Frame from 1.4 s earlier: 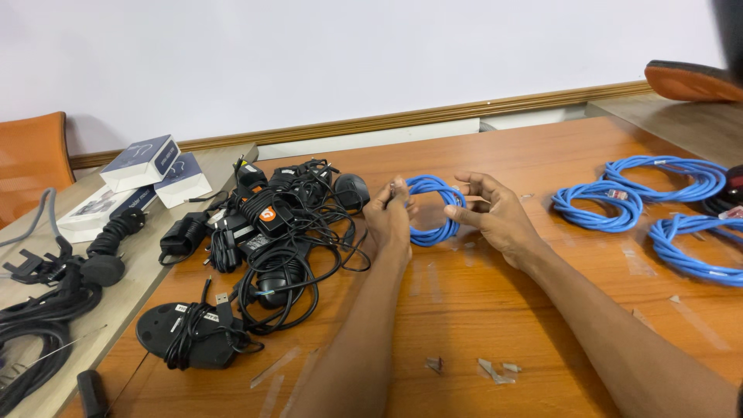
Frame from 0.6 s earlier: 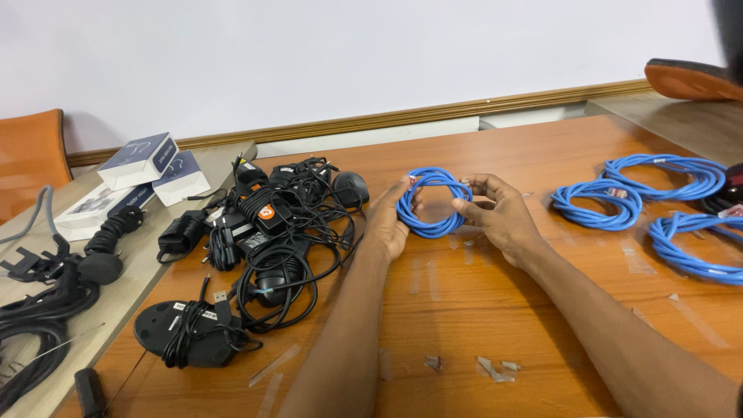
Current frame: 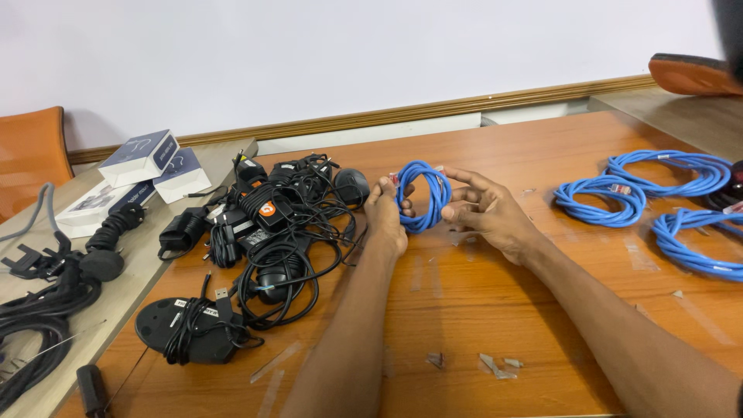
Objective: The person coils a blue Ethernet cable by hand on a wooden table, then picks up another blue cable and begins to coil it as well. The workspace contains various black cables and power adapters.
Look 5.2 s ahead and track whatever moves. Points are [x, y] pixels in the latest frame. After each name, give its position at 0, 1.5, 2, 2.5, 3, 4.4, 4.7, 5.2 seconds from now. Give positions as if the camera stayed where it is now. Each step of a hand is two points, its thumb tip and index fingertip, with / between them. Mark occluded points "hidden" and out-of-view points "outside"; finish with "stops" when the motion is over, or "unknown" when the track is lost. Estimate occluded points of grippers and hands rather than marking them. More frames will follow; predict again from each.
coiled blue Ethernet cable: [423, 197] [428, 203] [432, 203] [436, 199] [433, 203] [440, 209] stops
left hand: [385, 176]/[403, 182] [397, 177]/[410, 186] [390, 179]/[414, 180] [399, 175]/[415, 178] [401, 175]/[416, 181] [413, 168]/[428, 189] [415, 170]/[427, 184] [425, 175]/[441, 182]
right hand: [445, 215]/[442, 173] [449, 190]/[456, 187] [463, 184]/[462, 189] [470, 182]/[469, 188] [479, 164]/[456, 198] [463, 182]/[459, 177] [466, 182]/[457, 181] [456, 199]/[453, 191]

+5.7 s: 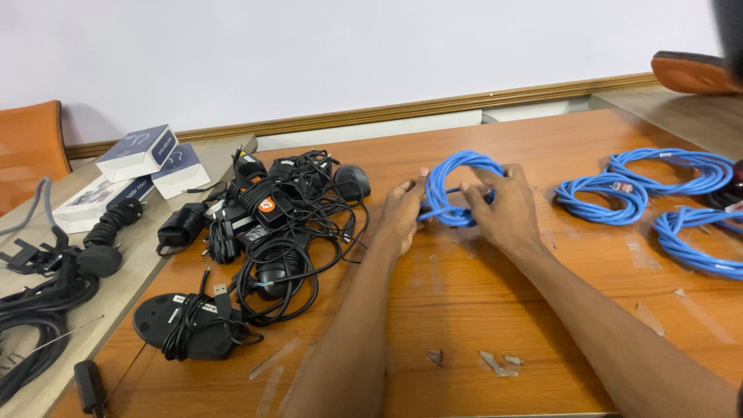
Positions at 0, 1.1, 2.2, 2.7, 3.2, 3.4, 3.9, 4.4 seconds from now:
coiled blue Ethernet cable: [462, 189] [454, 173] [432, 175] [416, 181] [433, 184] [407, 172] [411, 172] [395, 172]
left hand: [426, 169]/[433, 190] [450, 185]/[451, 177] [439, 186]/[433, 182] [425, 191]/[416, 188] [438, 193]/[439, 181] [420, 179]/[420, 164] [421, 182]/[420, 167] [403, 172]/[406, 173]
right hand: [466, 189]/[476, 172] [461, 188]/[469, 165] [492, 160]/[482, 175] [471, 181]/[475, 192] [450, 190]/[448, 201] [436, 209]/[440, 190] [450, 193]/[441, 181] [436, 202]/[442, 192]

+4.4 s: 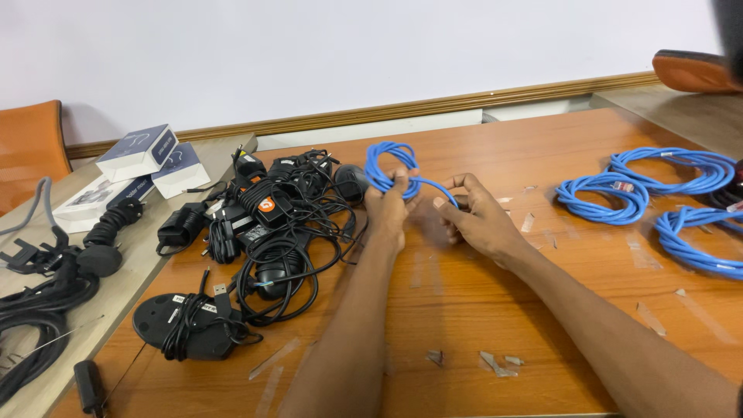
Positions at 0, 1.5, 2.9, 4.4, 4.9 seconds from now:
coiled blue Ethernet cable: [395, 172] [455, 180] [461, 228] [466, 214] [465, 207]
left hand: [402, 171]/[405, 173] [443, 179]/[454, 184] [447, 165]/[461, 196] [466, 198]/[470, 184] [462, 190]/[469, 174]
right hand: [435, 202]/[441, 192] [455, 190]/[496, 165] [468, 218]/[453, 173] [476, 197]/[470, 195] [476, 177]/[478, 174]

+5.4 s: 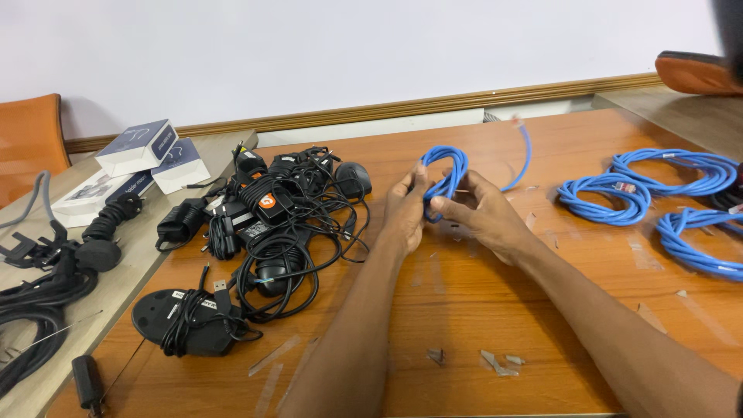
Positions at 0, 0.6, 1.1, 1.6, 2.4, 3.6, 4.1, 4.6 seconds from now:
coiled blue Ethernet cable: [445, 181] [439, 178] [433, 179] [408, 186] [442, 176] [429, 203] [423, 169] [462, 189]
left hand: [422, 163]/[434, 165] [429, 181]/[418, 157] [422, 179]/[409, 166] [401, 190]/[371, 169] [414, 161]/[424, 161] [418, 167]/[423, 160] [385, 161]/[398, 164] [430, 175]/[433, 161]
right hand: [440, 202]/[438, 180] [463, 175]/[455, 191] [432, 221]/[455, 189] [481, 216]/[485, 154] [491, 169]/[532, 156] [474, 176]/[467, 183] [536, 173]/[542, 173] [475, 167]/[461, 171]

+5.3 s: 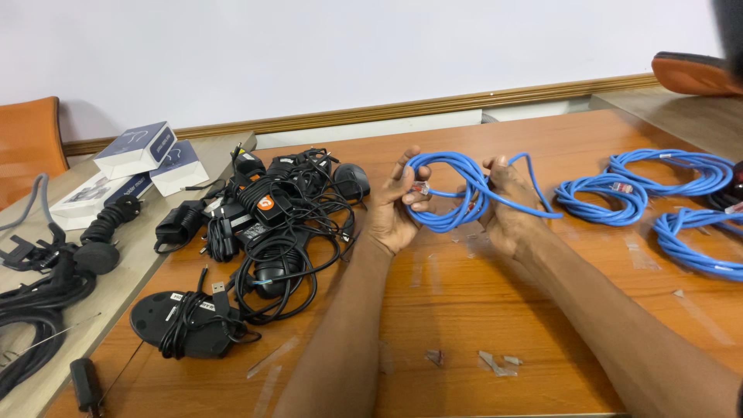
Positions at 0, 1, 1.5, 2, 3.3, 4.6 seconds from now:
coiled blue Ethernet cable: [449, 192] [412, 171] [400, 179] [417, 184] [450, 211] [462, 200]
left hand: [407, 168]/[415, 151] [386, 163]/[412, 162] [381, 169]/[392, 170] [394, 168]/[397, 158] [442, 183]/[441, 180] [436, 184]/[445, 178]
right hand: [501, 158]/[483, 168] [461, 194]/[472, 188] [431, 232]/[437, 222] [446, 187]/[435, 203] [454, 184]/[457, 179] [480, 157]/[492, 181]

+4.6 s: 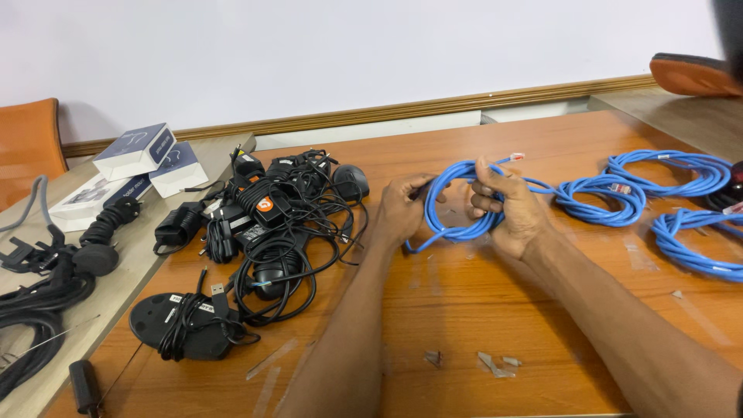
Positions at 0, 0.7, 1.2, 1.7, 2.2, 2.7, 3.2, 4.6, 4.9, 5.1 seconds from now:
coiled blue Ethernet cable: [463, 201] [459, 209] [456, 199] [466, 195] [472, 189] [478, 185] [464, 196] [449, 171] [440, 156] [439, 154]
left hand: [437, 185]/[446, 179] [433, 186]/[437, 179] [397, 175]/[390, 172] [432, 170]/[441, 164] [409, 159]/[397, 161] [380, 148]/[372, 143] [449, 203]/[448, 198] [445, 173]/[434, 178] [433, 163]/[424, 167] [436, 155]/[429, 158]
right hand: [482, 158]/[493, 182] [480, 162]/[485, 185] [492, 151]/[480, 171] [502, 149]/[490, 164] [504, 146]/[503, 162] [499, 152]/[504, 157] [483, 159]/[481, 166] [454, 187]/[466, 177] [446, 191]/[445, 177] [451, 188]/[451, 168]

